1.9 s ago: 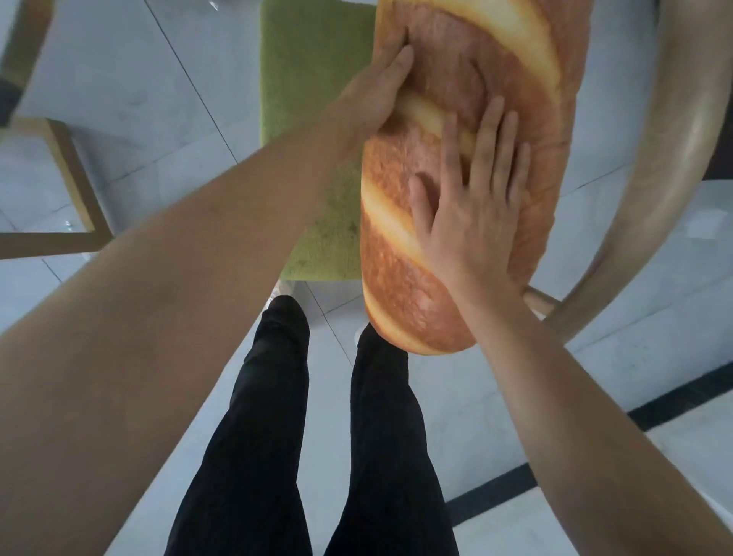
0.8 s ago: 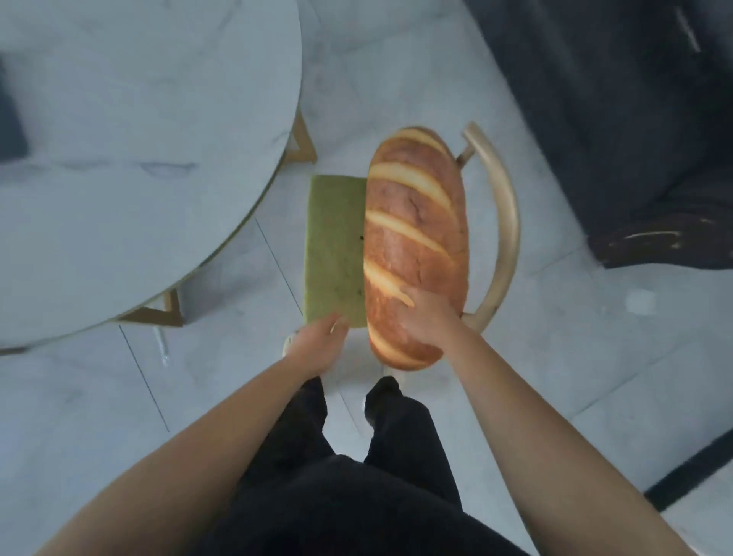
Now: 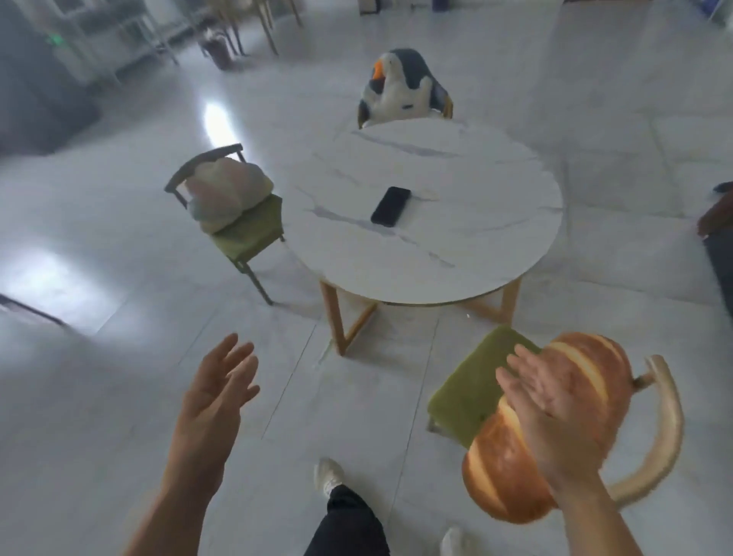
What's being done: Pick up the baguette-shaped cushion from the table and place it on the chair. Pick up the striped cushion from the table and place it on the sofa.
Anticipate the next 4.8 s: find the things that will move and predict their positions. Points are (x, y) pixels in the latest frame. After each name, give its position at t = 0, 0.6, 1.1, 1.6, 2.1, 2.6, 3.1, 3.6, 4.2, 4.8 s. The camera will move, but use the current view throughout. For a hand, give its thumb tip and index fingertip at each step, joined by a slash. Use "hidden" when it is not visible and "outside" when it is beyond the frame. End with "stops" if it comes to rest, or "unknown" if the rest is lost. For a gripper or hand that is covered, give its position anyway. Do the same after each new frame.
left hand: (249, 360)/(239, 332) outside outside outside outside outside outside outside outside outside
right hand: (497, 373)/(506, 344) (54, 425)/(68, 385) outside outside outside outside outside outside outside outside

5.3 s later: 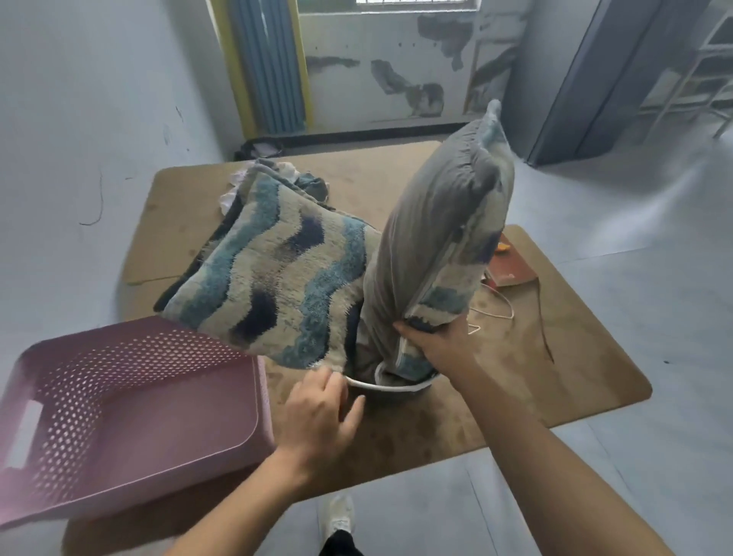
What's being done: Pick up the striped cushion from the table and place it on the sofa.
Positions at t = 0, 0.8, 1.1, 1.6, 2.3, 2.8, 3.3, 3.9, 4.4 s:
striped cushion with grey back: (435, 252) (530, 155) (698, 141) outside hidden hidden hidden hidden hidden
left hand: (362, 395)/(342, 399) (413, 382)/(380, 381) (407, 327)/(401, 325) outside unknown
right hand: (393, 320)/(438, 294) (597, 97)/(596, 97) (699, 171)/(710, 191) outside unknown

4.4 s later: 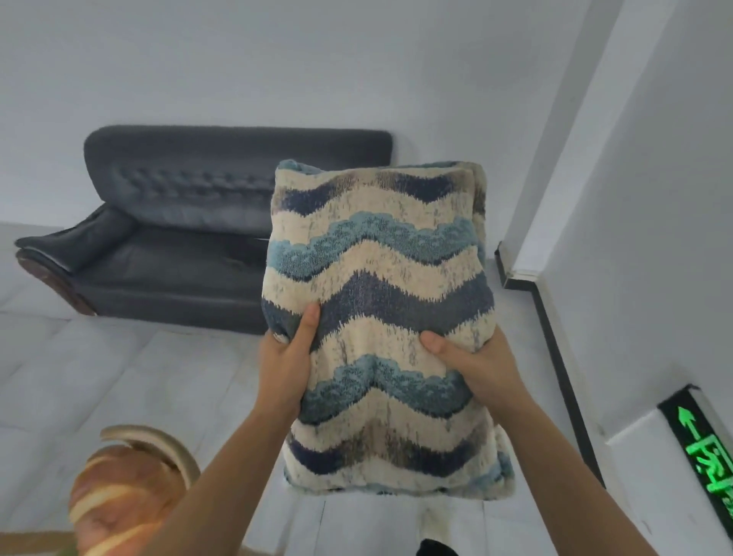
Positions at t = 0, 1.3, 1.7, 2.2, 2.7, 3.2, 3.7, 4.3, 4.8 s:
striped cushion with grey back: (380, 327) (268, 178) (256, 173) (264, 205) (279, 220) (275, 220) stops
left hand: (318, 310)/(318, 308) (266, 157)/(251, 166) (250, 168)/(237, 166) (250, 203)/(250, 202) (264, 228)/(251, 218) (252, 219)/(240, 218) (244, 220)/(228, 227) (255, 222)/(246, 211) (251, 222)/(232, 226)
right hand: (420, 336)/(436, 305) (276, 180)/(291, 177) (273, 183)/(278, 176) (279, 205)/(281, 201) (287, 233)/(300, 219) (281, 236)/(294, 225) (258, 220)/(263, 210) (290, 226)/(303, 217) (283, 232)/(302, 235)

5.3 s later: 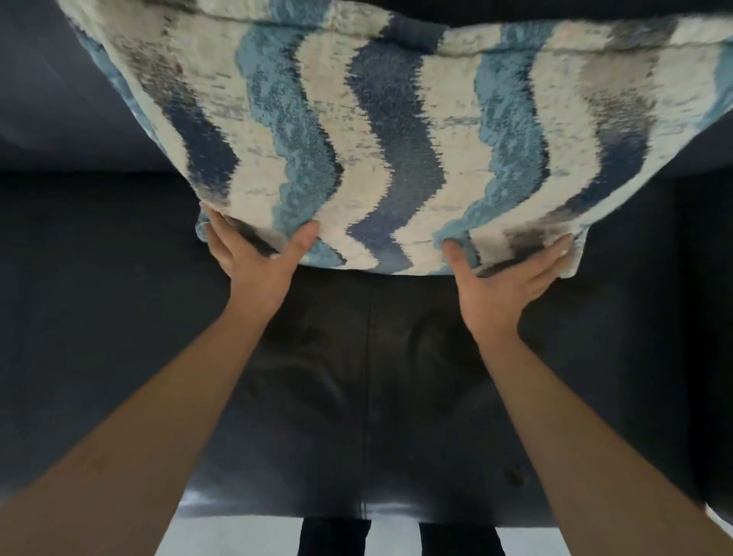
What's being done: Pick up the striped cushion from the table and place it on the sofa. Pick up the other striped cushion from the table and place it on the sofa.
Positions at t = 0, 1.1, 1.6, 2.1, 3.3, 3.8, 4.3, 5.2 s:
striped cushion with grey back: (389, 149) (436, 164) stops

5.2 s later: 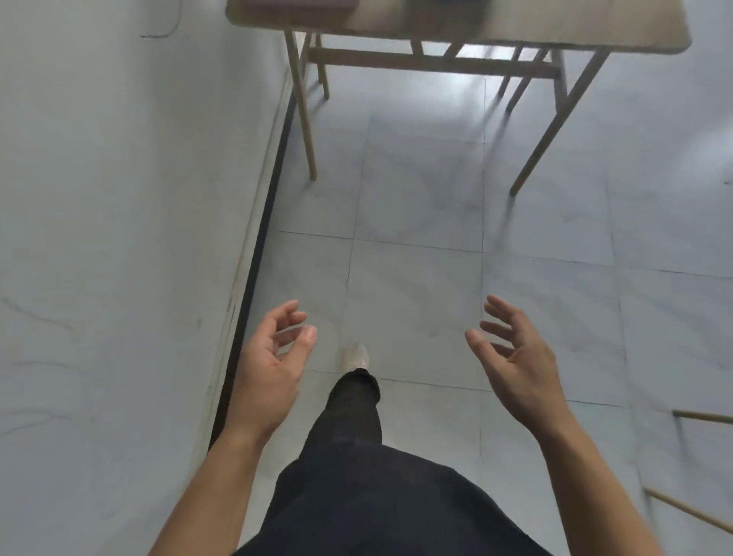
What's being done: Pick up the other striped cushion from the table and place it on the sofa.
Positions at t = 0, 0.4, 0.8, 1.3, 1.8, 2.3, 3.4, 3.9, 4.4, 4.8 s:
left hand: (307, 327)/(300, 301) (355, 16)/outside outside outside outside outside outside unknown
right hand: (471, 334)/(489, 298) (488, 70)/(509, 49) outside outside outside outside outside unknown

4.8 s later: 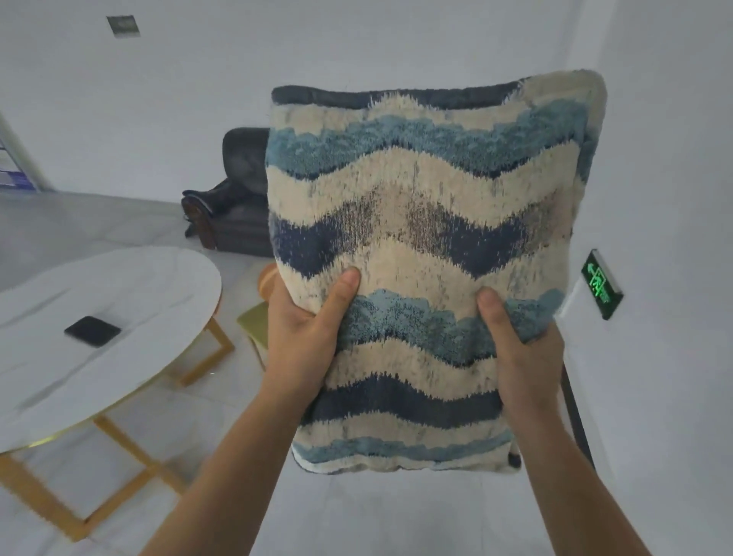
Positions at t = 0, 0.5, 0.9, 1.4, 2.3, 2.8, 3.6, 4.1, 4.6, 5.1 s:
striped cushion with dark blue edge: (418, 281) (353, 148) (385, 100) (373, 104) (291, 110) (273, 121) (260, 153) (270, 174) stops
left hand: (355, 265)/(334, 237) (324, 155)/(309, 150) (360, 108)/(356, 105) (353, 109)/(347, 109) (276, 120)/(256, 113) (262, 133)/(264, 125) (254, 165)/(256, 161) (264, 186)/(259, 185) (262, 191)/(260, 193) (260, 175)/(258, 173)
right hand: (483, 296)/(492, 280) (383, 153)/(390, 161) (408, 119)/(424, 124) (386, 110)/(395, 114) (296, 118)/(301, 115) (270, 130)/(275, 126) (275, 169)/(277, 167) (282, 193)/(285, 192) (282, 187)/(279, 186) (267, 180)/(269, 175)

